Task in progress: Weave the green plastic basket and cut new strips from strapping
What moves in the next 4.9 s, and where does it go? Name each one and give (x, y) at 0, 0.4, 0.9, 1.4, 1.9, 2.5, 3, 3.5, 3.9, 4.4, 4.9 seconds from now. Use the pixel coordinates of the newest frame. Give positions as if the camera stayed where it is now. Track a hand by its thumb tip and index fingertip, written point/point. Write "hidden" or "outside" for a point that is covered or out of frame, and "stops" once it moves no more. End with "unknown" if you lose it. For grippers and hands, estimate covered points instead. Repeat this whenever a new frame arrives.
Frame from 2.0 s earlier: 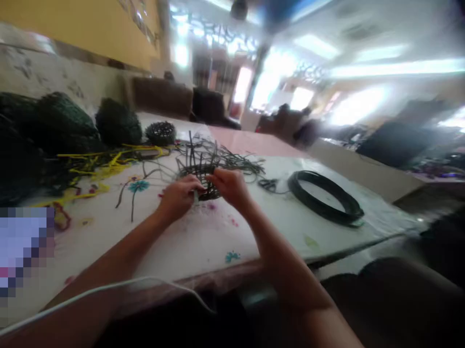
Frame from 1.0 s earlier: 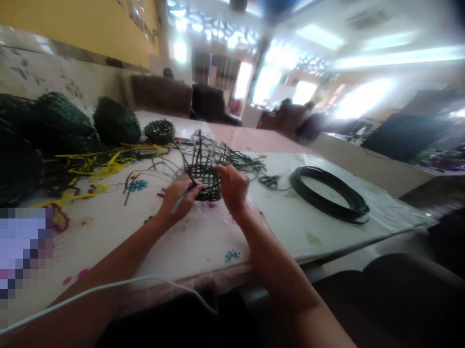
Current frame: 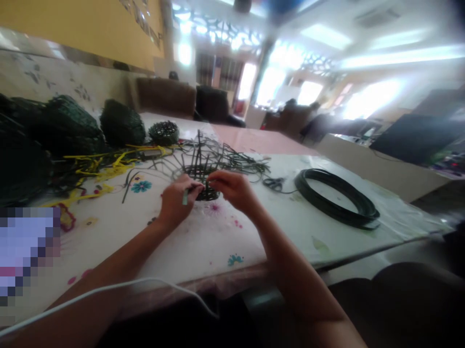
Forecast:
partly woven green basket: (202, 182) (201, 180) (201, 182) (201, 180) (196, 171) (198, 173) (200, 177) (208, 183) (207, 185) stops
left hand: (201, 186)/(203, 187) (200, 185)/(202, 185) (199, 184)/(199, 187) (195, 181)/(194, 186) (196, 178)/(188, 162) (201, 186)/(197, 176) (197, 181)/(196, 181) (211, 196)/(210, 188) (212, 193)/(208, 191) stops
right hand: (209, 180)/(205, 181) (211, 189)/(207, 184) (206, 193)/(203, 196) (200, 198)/(199, 195) (207, 186)/(209, 173) (208, 186)/(209, 174) (217, 183)/(213, 173) (219, 180)/(220, 189) (217, 183)/(219, 192) (215, 185)/(212, 190) (214, 184)/(212, 192)

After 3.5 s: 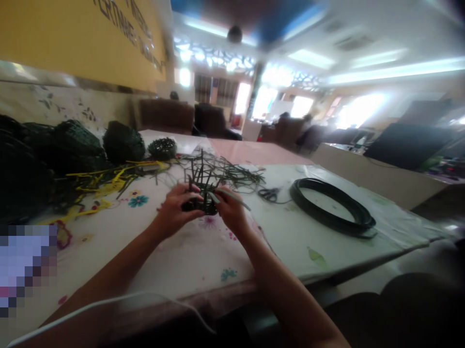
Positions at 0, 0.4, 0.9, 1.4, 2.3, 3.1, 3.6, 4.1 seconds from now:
partly woven green basket: (201, 197) (200, 199) (200, 200) (200, 201) (196, 187) (194, 182) (197, 178) (189, 181)
left hand: (204, 210)/(203, 202) (205, 207)/(202, 205) (204, 207)/(203, 206) (203, 206)/(201, 207) (177, 185)/(176, 173) (180, 188)/(183, 172) (180, 195)/(184, 183) (154, 175)/(164, 173)
right hand: (212, 194)/(213, 202) (210, 197)/(212, 205) (207, 199)/(205, 204) (206, 198)/(205, 205) (205, 200)/(212, 191) (201, 203)/(204, 195) (204, 203)/(204, 205) (202, 211)/(199, 207)

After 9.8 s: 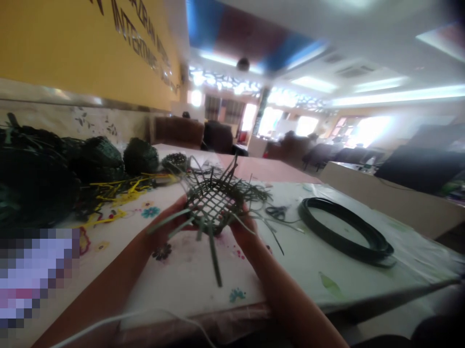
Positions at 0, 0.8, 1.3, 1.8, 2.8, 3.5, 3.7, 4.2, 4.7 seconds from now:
partly woven green basket: (214, 203) (206, 204) (215, 196) (213, 197) (203, 197) (206, 197) (206, 196) (207, 197) (205, 203)
left hand: (188, 201)/(197, 197) (182, 197)/(187, 192) (197, 209)/(189, 185) (191, 202)/(184, 185) (201, 211)/(190, 181) (199, 209)/(188, 190) (200, 210)/(188, 188) (199, 209)/(189, 194) (202, 216)/(198, 200)
right hand: (239, 201)/(234, 201) (233, 204)/(232, 203) (240, 202)/(234, 203) (243, 197)/(235, 202) (226, 206)/(224, 206) (226, 207)/(225, 204) (227, 205)/(226, 203) (227, 206)/(226, 203) (208, 201)/(207, 188)

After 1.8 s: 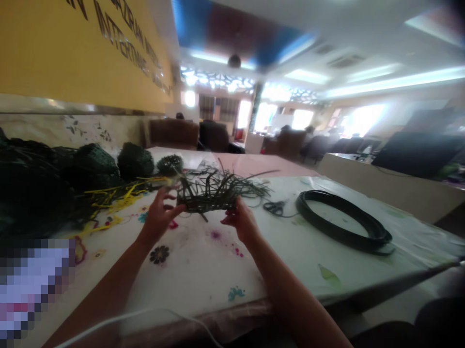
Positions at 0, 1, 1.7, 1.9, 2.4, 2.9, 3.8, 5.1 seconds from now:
partly woven green basket: (208, 197) (197, 198) (200, 198) (201, 197) (201, 198) (198, 204) (199, 208) (194, 198)
left hand: (185, 204)/(177, 188) (194, 212)/(182, 183) (193, 210)/(180, 193) (194, 212)/(181, 190) (193, 211)/(182, 196) (197, 217)/(192, 201) (197, 219)/(194, 202) (191, 208)/(182, 186)
right hand: (237, 195)/(231, 201) (220, 206)/(219, 205) (221, 206)/(221, 203) (222, 205)/(222, 203) (222, 205)/(222, 203) (201, 202)/(198, 189) (208, 197)/(205, 201) (208, 206)/(206, 190)

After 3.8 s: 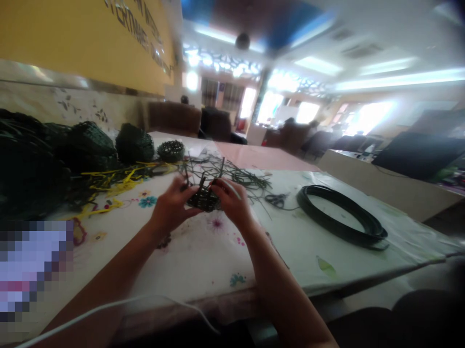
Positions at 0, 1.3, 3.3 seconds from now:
partly woven green basket: (204, 195) (199, 185) (194, 174)
left hand: (201, 207)/(199, 189) (197, 195)/(187, 172) (176, 183)/(174, 174)
right hand: (214, 185)/(211, 189) (212, 194)/(212, 178) (202, 204)/(190, 191)

